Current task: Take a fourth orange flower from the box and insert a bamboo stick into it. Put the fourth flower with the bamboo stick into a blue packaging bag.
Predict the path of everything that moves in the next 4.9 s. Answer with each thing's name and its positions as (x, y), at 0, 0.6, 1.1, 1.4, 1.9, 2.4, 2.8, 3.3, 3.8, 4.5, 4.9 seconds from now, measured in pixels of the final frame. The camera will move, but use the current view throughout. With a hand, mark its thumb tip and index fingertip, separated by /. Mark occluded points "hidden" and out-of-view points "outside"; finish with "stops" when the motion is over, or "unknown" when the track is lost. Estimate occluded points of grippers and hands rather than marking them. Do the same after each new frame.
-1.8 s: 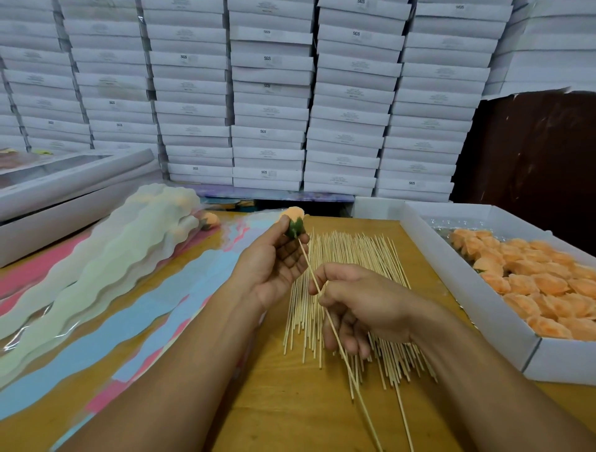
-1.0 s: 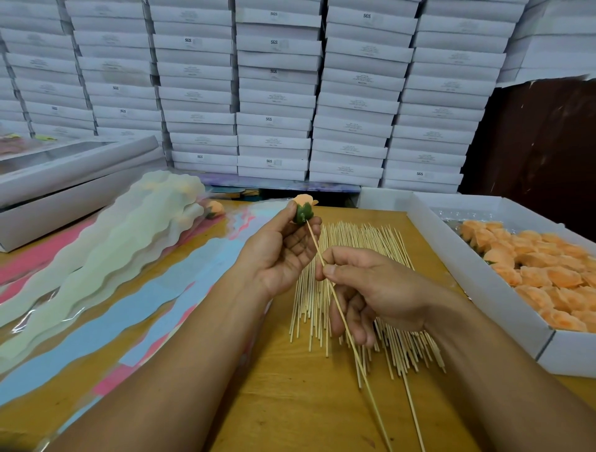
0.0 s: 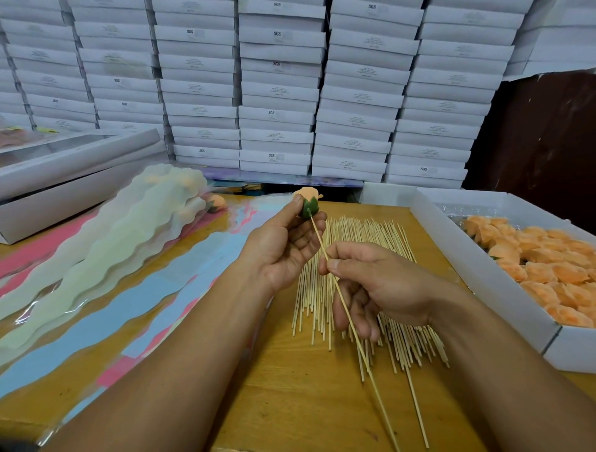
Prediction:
orange flower on a bamboo stick: (308, 202) (306, 199) (306, 205) (308, 213) (323, 209) (332, 209) (328, 211) (325, 212) (327, 211) (331, 209) (361, 190)
blue wavy packaging bag: (126, 309) (126, 309) (126, 309) (126, 309) (126, 309) (126, 309) (126, 309) (126, 309) (190, 291) (205, 312) (236, 322)
left hand: (305, 200)/(319, 209) (307, 200)/(315, 208) (307, 209)/(315, 216) (307, 212)/(318, 224) (328, 209)/(310, 219) (274, 197)/(279, 198) (228, 218)/(226, 215) (231, 231)/(232, 233) (220, 245)/(219, 206) (253, 233)/(235, 223) (282, 247)/(279, 255)
right hand: (325, 264)/(320, 272) (323, 259)/(316, 268) (319, 265)/(313, 272) (323, 263)/(313, 270) (335, 257)/(326, 267) (339, 252)/(329, 260) (337, 256)/(326, 263) (336, 257)/(325, 264) (338, 255)/(326, 263) (341, 253)/(330, 260) (365, 232)/(351, 236)

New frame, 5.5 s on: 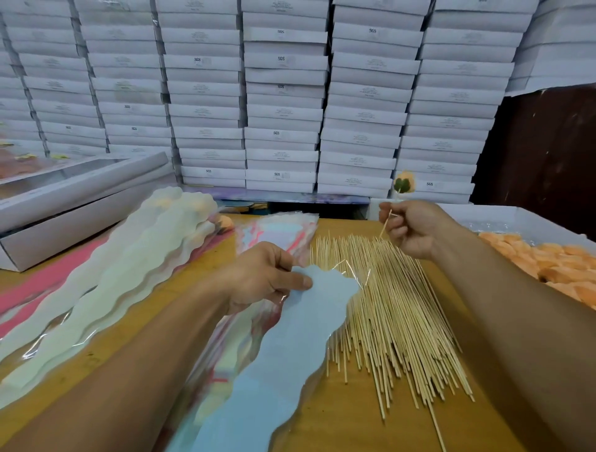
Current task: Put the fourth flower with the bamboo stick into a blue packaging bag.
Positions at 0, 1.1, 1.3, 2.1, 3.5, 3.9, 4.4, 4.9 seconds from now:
orange flower on a bamboo stick: (403, 184) (334, 171) (335, 173) (337, 165) (328, 170) (312, 171) (309, 176) (302, 183)
blue wavy packaging bag: (281, 359) (312, 352) (316, 352) (314, 354) (307, 352) (301, 345) (301, 339) (300, 337)
left hand: (307, 284)/(300, 287) (312, 285)/(305, 289) (314, 284)/(297, 290) (314, 289)/(303, 288) (313, 284)/(297, 286) (309, 269)/(296, 271) (305, 260)/(298, 259) (301, 251)/(292, 251)
right hand: (388, 210)/(382, 206) (328, 200)/(324, 202) (330, 202)/(325, 203) (330, 194)/(324, 196) (320, 204)/(316, 207) (312, 209)/(310, 214) (306, 215)/(305, 222) (302, 225)/(299, 233)

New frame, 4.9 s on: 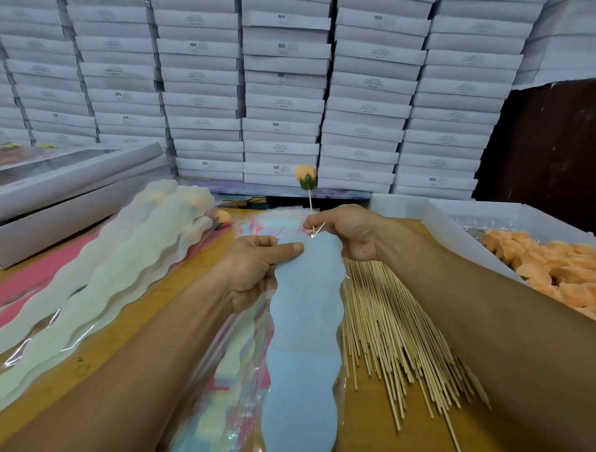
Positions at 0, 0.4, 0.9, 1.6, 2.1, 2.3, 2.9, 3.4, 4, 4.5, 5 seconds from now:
orange flower on a bamboo stick: (306, 177) (316, 161) (319, 194) (383, 185) (364, 184) (365, 181) (372, 176) (375, 172) (395, 174) (388, 172) (386, 169)
blue wavy packaging bag: (305, 340) (288, 340) (290, 338) (271, 360) (271, 358) (271, 357) (273, 357) (300, 346) (293, 349) (296, 348) (305, 346)
left hand: (307, 250)/(296, 249) (295, 244)/(295, 242) (298, 248)/(303, 255) (311, 291)/(319, 291) (315, 291)/(318, 289) (311, 287)/(316, 287) (313, 287)/(311, 285) (293, 241)/(301, 268) (312, 265)/(310, 274) (316, 256)/(314, 273) (317, 257)/(311, 274)
right hand: (306, 221)/(303, 230) (309, 224)/(302, 232) (317, 230)/(314, 238) (357, 207)/(352, 209) (346, 205)/(340, 209) (345, 204)/(340, 207) (350, 202)/(345, 204) (350, 201)/(345, 204) (366, 196)/(361, 199) (360, 195)/(354, 197) (358, 191)/(352, 194)

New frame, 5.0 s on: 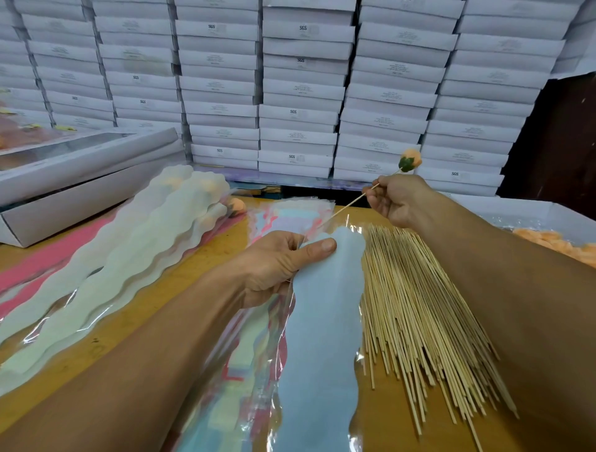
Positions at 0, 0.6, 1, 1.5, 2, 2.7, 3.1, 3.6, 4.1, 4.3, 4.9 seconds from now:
orange flower on a bamboo stick: (410, 160) (408, 159) (384, 154) (331, 150) (333, 171) (398, 171) (418, 169) (406, 165) (399, 166) (401, 166) (389, 157)
blue wavy packaging bag: (321, 340) (319, 343) (313, 343) (328, 342) (339, 345) (334, 357) (339, 353) (327, 356) (333, 358) (326, 360) (351, 360)
left hand: (337, 248)/(329, 266) (338, 250)/(334, 268) (337, 248)/(327, 267) (326, 246)/(329, 252) (320, 250)/(324, 261) (328, 251)/(322, 254) (330, 252)/(323, 256) (331, 254)/(329, 237) (331, 245)/(326, 252) (331, 243)/(327, 251) (329, 244)/(330, 259)
right hand: (379, 182)/(373, 185) (377, 183)/(370, 187) (359, 184)/(355, 189) (322, 196)/(322, 208) (329, 202)/(330, 212) (374, 187)/(369, 196) (386, 187)/(380, 196) (383, 185)/(379, 190) (378, 187)/(375, 193) (378, 185)/(374, 193) (370, 184)/(367, 190)

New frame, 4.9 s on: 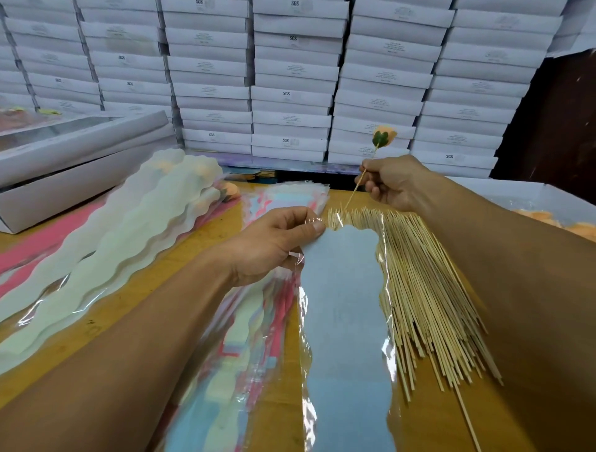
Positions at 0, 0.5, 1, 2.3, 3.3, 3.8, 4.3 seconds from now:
orange flower on a bamboo stick: (383, 137) (336, 135) (302, 157) (327, 182) (334, 201) (329, 213) hidden
blue wavy packaging bag: (345, 336) (344, 334) (334, 324) (314, 325) (324, 327) (320, 322) (293, 314)
left hand: (323, 224)/(323, 238) (311, 217)/(321, 241) (302, 208)/(314, 226) (311, 207)/(317, 221) (324, 209)/(328, 226) (310, 197)/(311, 215) (291, 191)/(295, 207)
right hand: (364, 165)/(361, 171) (325, 176)/(325, 185) (315, 212)/(309, 214) (332, 189)/(322, 194) (333, 195)/(328, 206) (335, 186)/(324, 213) (310, 211)/(301, 227)

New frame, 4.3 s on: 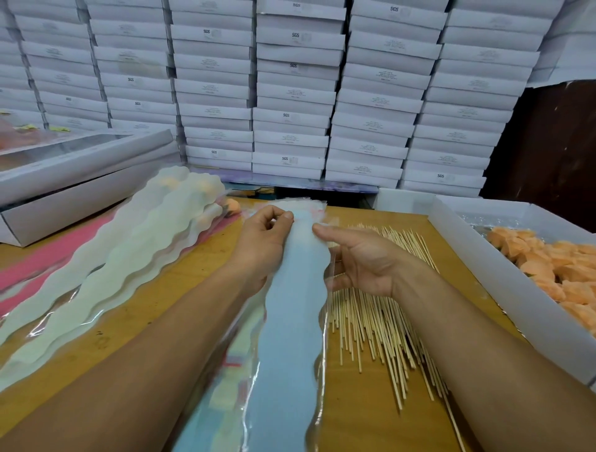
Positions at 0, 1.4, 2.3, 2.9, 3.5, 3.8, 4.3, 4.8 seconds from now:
orange flower on a bamboo stick: hidden hidden (330, 204) (375, 197) (333, 151) (303, 134) (232, 152) (174, 171)
blue wavy packaging bag: (292, 326) (270, 320) (304, 306) (323, 300) (293, 247) (268, 221) (183, 221) (117, 247)
left hand: (291, 210)/(295, 225) (257, 198)/(262, 212) (294, 202)/(302, 253) (322, 312)/(308, 316) (290, 263)/(281, 264) (269, 230)/(266, 231) (181, 235)/(164, 229) (112, 257)/(93, 263)
right hand: (309, 229)/(300, 244) (268, 356)/(259, 372) (297, 297)/(288, 295) (328, 268)/(322, 269) (338, 242)/(322, 270) (326, 276)/(320, 285) (324, 282)/(317, 286) (326, 279)/(318, 278)

